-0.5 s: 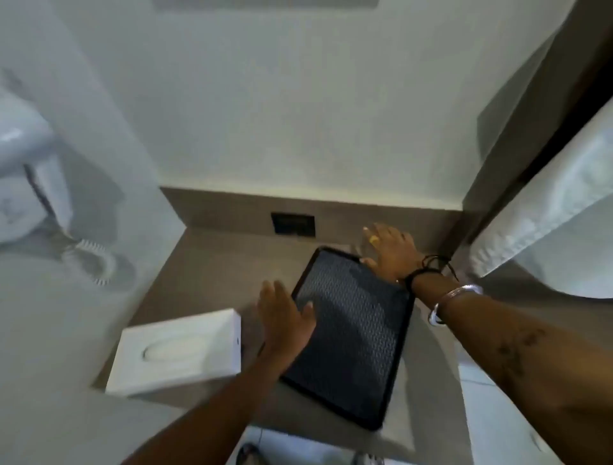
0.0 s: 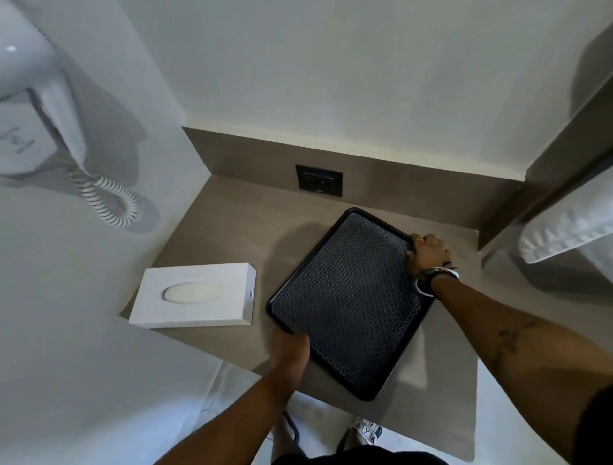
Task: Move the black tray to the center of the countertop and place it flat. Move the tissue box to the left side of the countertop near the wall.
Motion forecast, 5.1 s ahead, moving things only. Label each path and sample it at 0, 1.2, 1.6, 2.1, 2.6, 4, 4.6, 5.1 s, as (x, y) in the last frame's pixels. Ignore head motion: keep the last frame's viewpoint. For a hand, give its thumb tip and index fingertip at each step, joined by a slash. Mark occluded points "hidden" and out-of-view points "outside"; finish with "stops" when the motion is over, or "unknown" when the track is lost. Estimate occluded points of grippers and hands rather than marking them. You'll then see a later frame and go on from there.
black rectangular tray: (354, 301) (346, 297) (345, 296) (349, 293) (356, 262) (361, 256) stops
white tissue box: (194, 294) (194, 294) (194, 294) (194, 294) (194, 294) (201, 294) (200, 234) (199, 229)
left hand: (302, 327)/(296, 332) (285, 266)/(288, 268) (312, 280)/(299, 250) (313, 365)/(306, 319) (320, 324)/(313, 284) (181, 332)/(200, 262) (212, 255)/(181, 216) (216, 239)/(182, 213)
right hand: (410, 251)/(417, 236) (429, 335)/(433, 330) (417, 337)/(438, 331) (328, 363)/(363, 336) (337, 323)/(369, 302) (239, 347)/(270, 312) (241, 347)/(270, 310) (243, 344)/(271, 309)

